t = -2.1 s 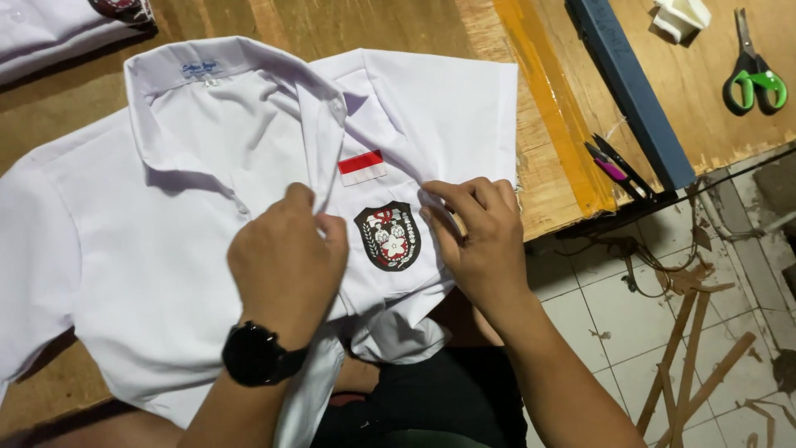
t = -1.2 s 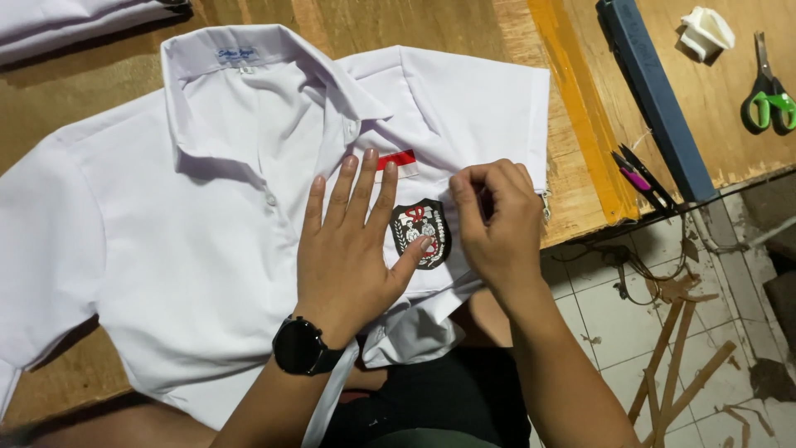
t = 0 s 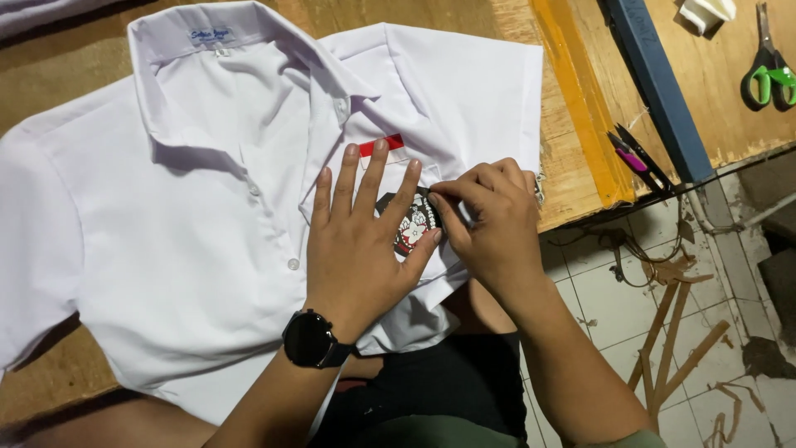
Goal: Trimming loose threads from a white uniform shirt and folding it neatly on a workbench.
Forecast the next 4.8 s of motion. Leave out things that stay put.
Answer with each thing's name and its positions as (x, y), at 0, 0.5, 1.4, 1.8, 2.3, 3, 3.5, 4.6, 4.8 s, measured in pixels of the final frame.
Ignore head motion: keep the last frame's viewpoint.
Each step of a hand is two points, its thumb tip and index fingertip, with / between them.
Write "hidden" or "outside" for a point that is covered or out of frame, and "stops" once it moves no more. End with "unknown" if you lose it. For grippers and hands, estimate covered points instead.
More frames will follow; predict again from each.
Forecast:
black and pink thread snips: (638, 159) (638, 159) (633, 158) (535, 206) (470, 202) (458, 199) (458, 199) (469, 200) (486, 200)
left hand: (437, 230)/(420, 163) (437, 231)/(419, 164) (426, 201)/(422, 201) (430, 191)/(422, 196) (427, 186)/(420, 193) (427, 184)/(420, 193) (427, 183)/(420, 193) (421, 183)/(416, 193) (431, 184)/(422, 194)
right hand: (431, 194)/(434, 190) (476, 178)/(478, 187) (630, 165)/(641, 148) (534, 213)/(539, 187) (468, 215)/(476, 186) (462, 208)/(466, 191) (460, 207)/(465, 192) (464, 208)/(470, 189) (475, 202)/(482, 182)

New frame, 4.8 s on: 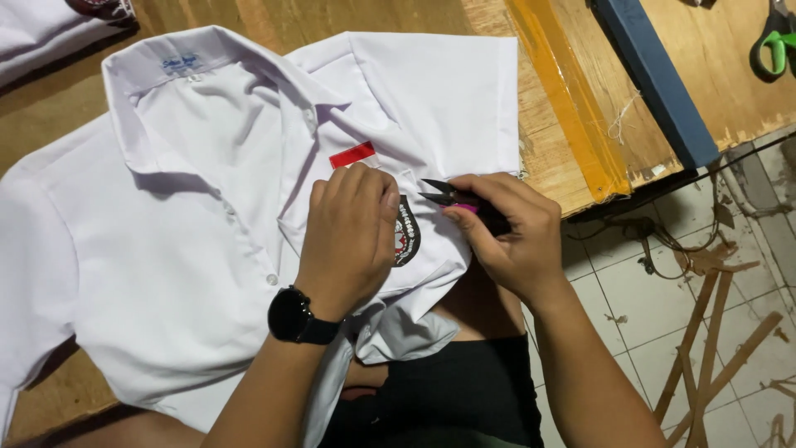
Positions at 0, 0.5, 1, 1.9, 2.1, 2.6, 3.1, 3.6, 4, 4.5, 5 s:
black and pink thread snips: (458, 202) (481, 184) (469, 192) (468, 201) (466, 200) (465, 197) (466, 196) (582, 170) (521, 276) (438, 220) (605, 137)
left hand: (395, 190)/(392, 200) (178, 439)/(184, 434) outside (399, 264)/(392, 263) (393, 285)/(385, 277) (440, 364)/(433, 363) (478, 314)/(455, 233) (451, 348)/(440, 276) (369, 375)/(361, 374) (406, 292)/(357, 233) (412, 290)/(359, 227)
right hand: (446, 204)/(451, 184) (473, 191)/(478, 174) (452, 201)/(457, 177) (453, 204)/(457, 186) (455, 203)/(458, 186) (459, 205)/(459, 181) (459, 206)/(459, 181) (556, 170)/(566, 152) (473, 258)/(480, 249) (450, 224)/(436, 206) (588, 147)/(609, 135)

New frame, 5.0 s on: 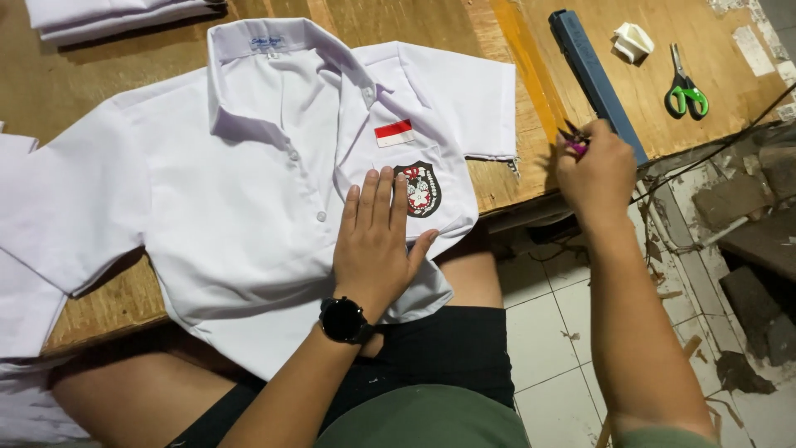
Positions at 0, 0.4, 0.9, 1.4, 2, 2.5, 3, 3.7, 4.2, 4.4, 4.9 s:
white short-sleeved uniform shirt: (311, 195) (311, 195) (309, 199) (325, 237) (330, 259) (334, 260) (334, 258) (324, 249) (319, 229) (320, 225) (318, 221)
left hand: (439, 232)/(402, 179) (408, 261)/(406, 247) (389, 281)/(388, 290) (377, 349)/(360, 339) (480, 423)/(480, 377) (480, 401)/(471, 355) (479, 397)/(475, 356) (474, 394)/(462, 349) outside (440, 373)/(435, 355) (424, 297)/(422, 293)
right hand: (564, 148)/(579, 140) (553, 167)/(569, 144) (435, 317)/(440, 300) (482, 403)/(473, 381) (484, 432)/(491, 357) (487, 392)/(492, 376) (483, 380)/(486, 366) (591, 318)/(618, 307) (446, 323)/(446, 284) (447, 325)/(439, 300) (447, 327)/(437, 288)

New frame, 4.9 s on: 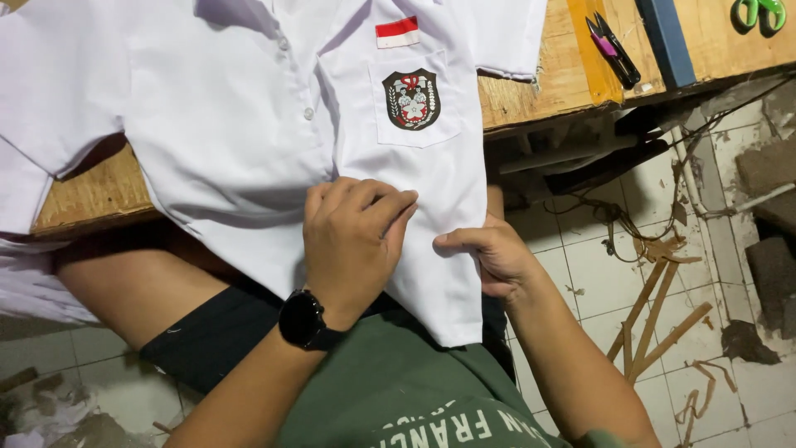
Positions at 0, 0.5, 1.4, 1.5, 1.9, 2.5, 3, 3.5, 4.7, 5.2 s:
white short-sleeved uniform shirt: (307, 122) (307, 125) (322, 148) (320, 151) (311, 179) (298, 186) (310, 175) (310, 170) (248, 162) (241, 147)
left hand: (411, 203)/(410, 200) (379, 227)/(376, 223) (308, 266)/(287, 261) (298, 264)/(288, 255) (233, 338)/(236, 313) (235, 337)/(241, 317) (203, 325)/(222, 344) (203, 332)/(221, 340) (181, 328)/(206, 318) (211, 312)/(215, 298)
right hand: (438, 246)/(433, 208) (441, 245)/(435, 209) (452, 299)/(441, 258) (454, 295)/(442, 258) (470, 290)/(457, 250) (337, 323)/(339, 300) (353, 317)/(350, 316) (352, 323)/(350, 326) (201, 335)/(205, 322) (210, 301)/(214, 299)

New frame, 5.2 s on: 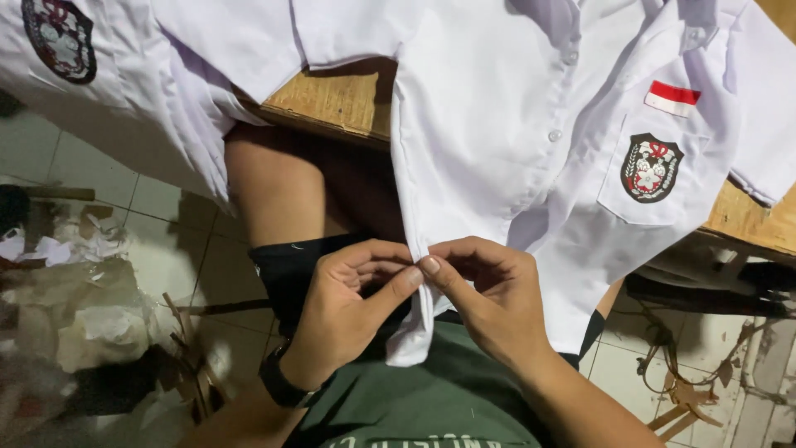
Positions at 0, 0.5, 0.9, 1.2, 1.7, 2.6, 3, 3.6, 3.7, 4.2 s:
white short-sleeved uniform shirt: (550, 147) (543, 130) (540, 130) (539, 130) (538, 129) (555, 119) (556, 117) (562, 100) (559, 100) (566, 92)
left hand: (421, 274)/(419, 260) (431, 240)/(425, 266) (430, 244)/(428, 252) (435, 247)/(431, 249) (441, 240)/(436, 249) (467, 232)/(462, 242) (478, 230)/(467, 239) (513, 197)/(510, 196) (509, 192)/(507, 196) (512, 174)/(508, 186)
right hand: (425, 264)/(422, 262) (450, 253)/(445, 254) (451, 253)/(458, 244) (453, 258)/(451, 243) (451, 257)/(465, 236) (478, 232)/(481, 234) (487, 229)/(489, 236) (524, 193)/(522, 203) (522, 189)/(518, 200) (552, 178)/(540, 170)

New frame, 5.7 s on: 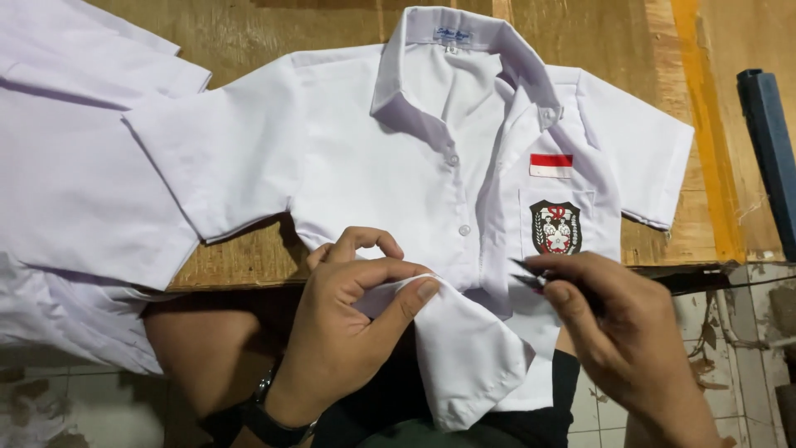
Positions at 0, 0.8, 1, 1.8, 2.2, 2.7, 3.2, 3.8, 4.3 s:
black and pink thread snips: (544, 280) (481, 313) (477, 310) (476, 307) stops
left hand: (436, 287)/(435, 286) (440, 310)/(443, 304) (437, 309)/(442, 304) (440, 309)/(444, 302) stops
right hand: (555, 284)/(533, 263) (490, 326)/(492, 309) (482, 325)/(490, 304) (477, 321)/(490, 299) (469, 320)/(486, 299) stops

